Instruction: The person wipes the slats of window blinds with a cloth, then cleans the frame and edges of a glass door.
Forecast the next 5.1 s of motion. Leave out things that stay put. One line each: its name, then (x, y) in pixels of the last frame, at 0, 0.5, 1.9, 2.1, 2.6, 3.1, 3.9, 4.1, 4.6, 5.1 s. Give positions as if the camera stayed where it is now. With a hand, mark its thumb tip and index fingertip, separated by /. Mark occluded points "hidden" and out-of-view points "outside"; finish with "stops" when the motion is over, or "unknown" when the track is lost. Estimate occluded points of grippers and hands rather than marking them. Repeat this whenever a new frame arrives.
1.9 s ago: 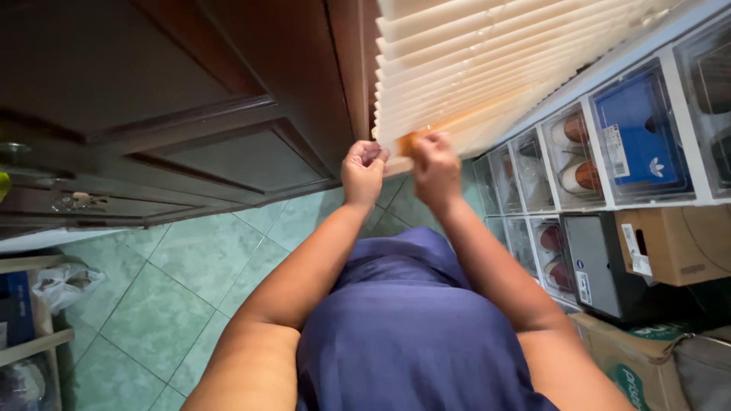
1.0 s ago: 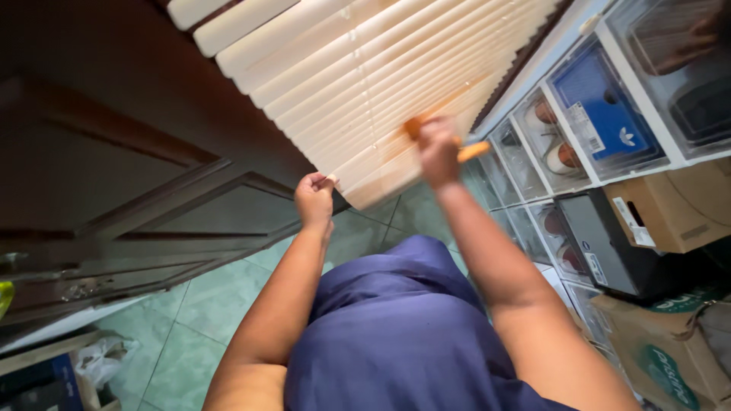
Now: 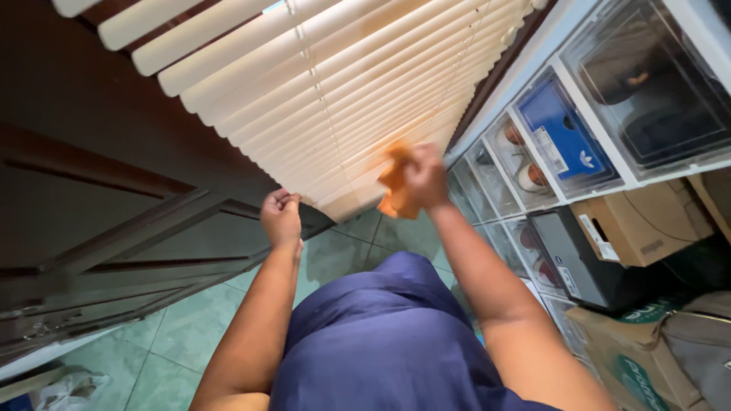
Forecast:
orange cloth: (397, 183) (438, 151) (451, 199) (433, 227) (352, 259) (326, 233) (309, 225) (311, 259) (334, 229) (372, 210)
cream slatted window blinds: (337, 91) (342, 106) (395, 126) (390, 142) (377, 161) (351, 160) (351, 149) (347, 146) (317, 148) (284, 142)
left hand: (296, 195)/(289, 192) (296, 195)/(290, 194) (302, 213)/(299, 198) (309, 212)/(302, 201) (300, 218)/(297, 209) (299, 233)/(296, 227) (299, 232)/(294, 227) (294, 232)/(289, 225) (286, 228)/(277, 226) (281, 233)/(271, 238)
right hand: (411, 165)/(410, 154) (447, 135)/(453, 120) (465, 177)/(468, 167) (444, 211)/(443, 202) (357, 247)/(356, 233) (326, 223)/(327, 207) (312, 229)/(310, 224) (316, 242)/(313, 230) (338, 216)/(337, 204) (385, 171)/(383, 170)

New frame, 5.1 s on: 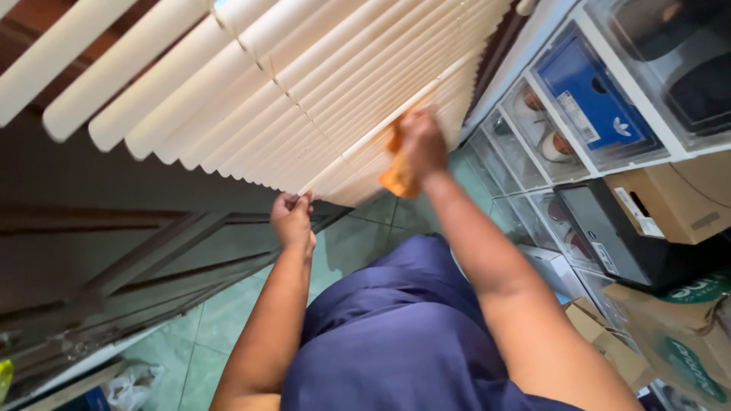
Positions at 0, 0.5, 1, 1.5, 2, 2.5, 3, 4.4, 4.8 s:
orange cloth: (399, 160) (432, 114) (471, 138) (482, 145) (464, 126) (453, 116) (494, 111) (353, 125) (400, 215)
cream slatted window blinds: (303, 97) (305, 85) (328, 84) (324, 78) (318, 73) (322, 66) (323, 64) (381, 99) (381, 99)
left hand: (307, 195)/(297, 200) (303, 196)/(294, 196) (382, 184)/(386, 177) (408, 148)/(402, 109) (397, 128)/(399, 108) (400, 129)/(409, 109) (394, 133)/(403, 115) (306, 279)/(295, 261) (325, 279)/(318, 263)
right hand: (409, 117)/(407, 117) (438, 107)/(438, 97) (484, 125)/(485, 113) (492, 131)/(491, 117) (466, 113)/(471, 99) (460, 104)/(463, 90) (500, 88)/(495, 79) (379, 150)/(367, 116) (404, 189)/(396, 164)

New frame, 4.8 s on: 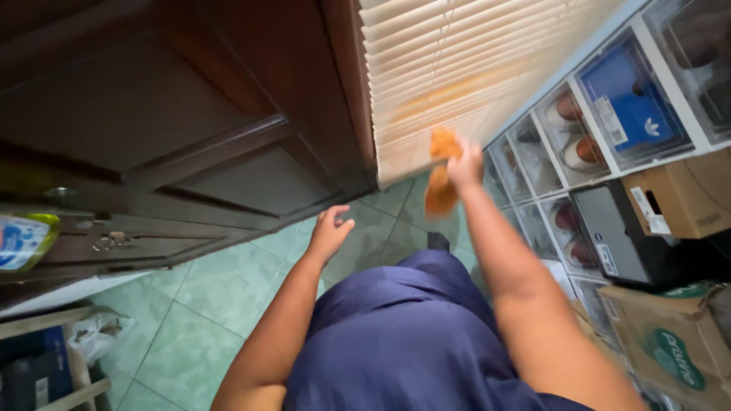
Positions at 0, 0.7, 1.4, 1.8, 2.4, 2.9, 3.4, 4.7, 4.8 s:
orange cloth: (442, 171) (498, 210) (518, 154) (575, 131) (701, 52) (632, 71) (562, 156) (580, 99) (574, 108)
cream slatted window blinds: (457, 74) (457, 74) (457, 74) (457, 74) (457, 74) outside outside outside outside
left hand: (351, 223)/(346, 208) (433, 183)/(435, 169) (498, 104)/(508, 84) outside outside (575, 81)/(584, 67) outside (551, 99)/(535, 113) (546, 86)/(534, 77)
right hand: (452, 148)/(451, 122) (501, 183)/(491, 164) (527, 148)/(519, 133) (590, 96)/(586, 104) outside (685, 7)/(662, 25) (570, 108)/(564, 110) (611, 43)/(599, 55) (595, 49)/(586, 68)

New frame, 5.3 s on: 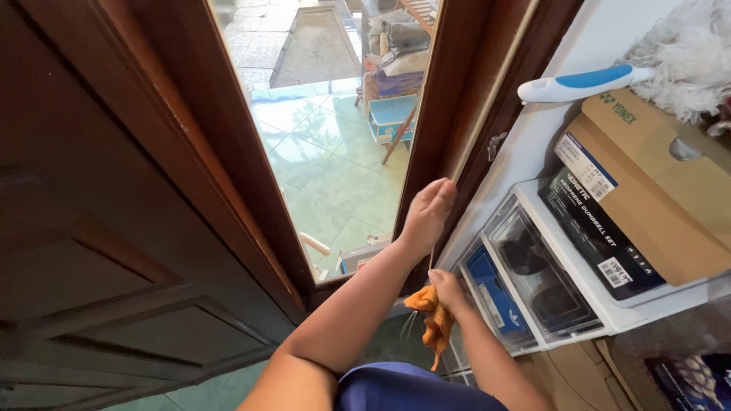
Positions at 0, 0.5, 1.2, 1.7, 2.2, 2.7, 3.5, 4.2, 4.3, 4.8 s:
orange cloth: (432, 320) (462, 225) (493, 219) (494, 218) (498, 242) (510, 231) (513, 224) (510, 220) stops
blind pull cord: (434, 249) (473, 145) (489, 167) (490, 154) (501, 140) (501, 155) (500, 163) (479, 149) (480, 151) (493, 169)
left hand: (456, 182)/(455, 200) (458, 175)/(470, 181) (486, 171)/(491, 186) (480, 138)/(480, 152) (513, 168)/(511, 164) (497, 188)/(495, 177) (496, 191)/(500, 179) (459, 149)/(457, 154) (457, 151)/(456, 157) (482, 186)/(485, 189)
right hand: (428, 269)/(426, 270) (470, 166)/(472, 153) (499, 154)/(503, 174) (498, 157)/(497, 179) (502, 174)/(505, 182) (513, 158)/(512, 178) (516, 143)/(519, 173) (508, 150)/(509, 179) (507, 150)/(508, 180) (503, 159)/(506, 182)

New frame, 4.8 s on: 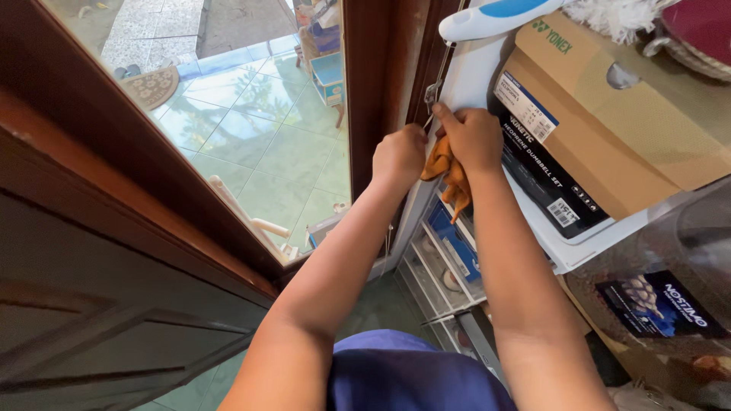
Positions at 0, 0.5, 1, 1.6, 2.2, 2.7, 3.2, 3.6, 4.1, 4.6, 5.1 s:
orange cloth: (447, 174) (445, 172) (431, 165) (420, 185) (429, 179) (412, 167) (391, 164) (417, 167) (422, 171) (429, 171) (405, 151)
blind pull cord: (429, 118) (420, 108) (441, 67) (431, 107) (424, 142) (422, 124) (423, 113) (415, 97) (424, 95) (436, 94) (422, 110)
left hand: (420, 138)/(424, 140) (401, 113)/(410, 116) (444, 90)/(447, 83) (421, 128)/(419, 120) (414, 185)/(412, 180) (411, 182)/(412, 177) (383, 170)/(389, 167) (379, 103)/(393, 83) (388, 106)/(408, 85) (390, 107)/(416, 79) (393, 107)/(418, 75)
right hand: (434, 106)/(443, 130) (433, 113)/(445, 133) (434, 131)/(446, 104) (424, 147)/(439, 101) (449, 141)/(452, 108) (419, 128)/(426, 115) (404, 125)/(410, 119) (439, 82)/(432, 86) (445, 95)/(436, 97) (452, 104)/(446, 98) (431, 129)/(431, 117)

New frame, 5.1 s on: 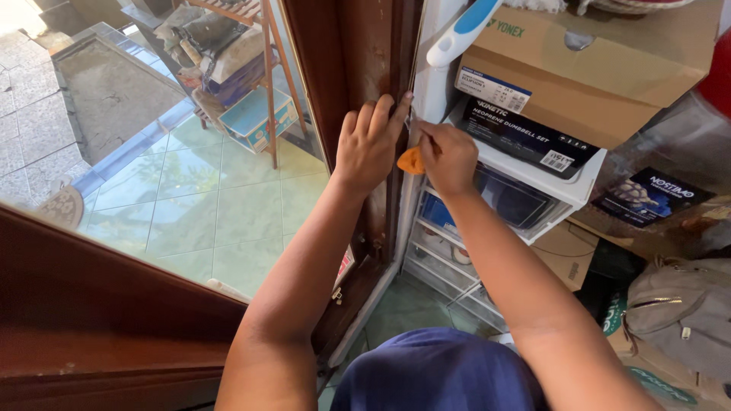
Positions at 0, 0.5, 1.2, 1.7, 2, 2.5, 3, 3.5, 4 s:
orange cloth: (411, 161) (391, 197) (414, 136) (408, 167) (395, 193) (414, 136) (412, 168) (411, 163) (416, 279)
blind pull cord: (410, 120) (405, 130) (408, 104) (410, 122) (408, 124) (408, 103) (414, 125) (407, 121) (407, 121)
left hand: (390, 129)/(406, 93) (386, 157)/(406, 132) (397, 115)/(396, 112) (395, 121)/(405, 98) (392, 154)/(405, 134) (398, 114)/(396, 111) (402, 131)/(409, 107) (382, 191)/(380, 158) (411, 287)/(401, 262)
right hand: (425, 133)/(421, 123) (400, 168)/(399, 161) (417, 100)/(419, 96) (413, 141)/(413, 128) (401, 166)/(402, 156) (419, 100)/(417, 94) (415, 137)/(419, 132) (422, 133)/(419, 126) (418, 243)/(415, 225)

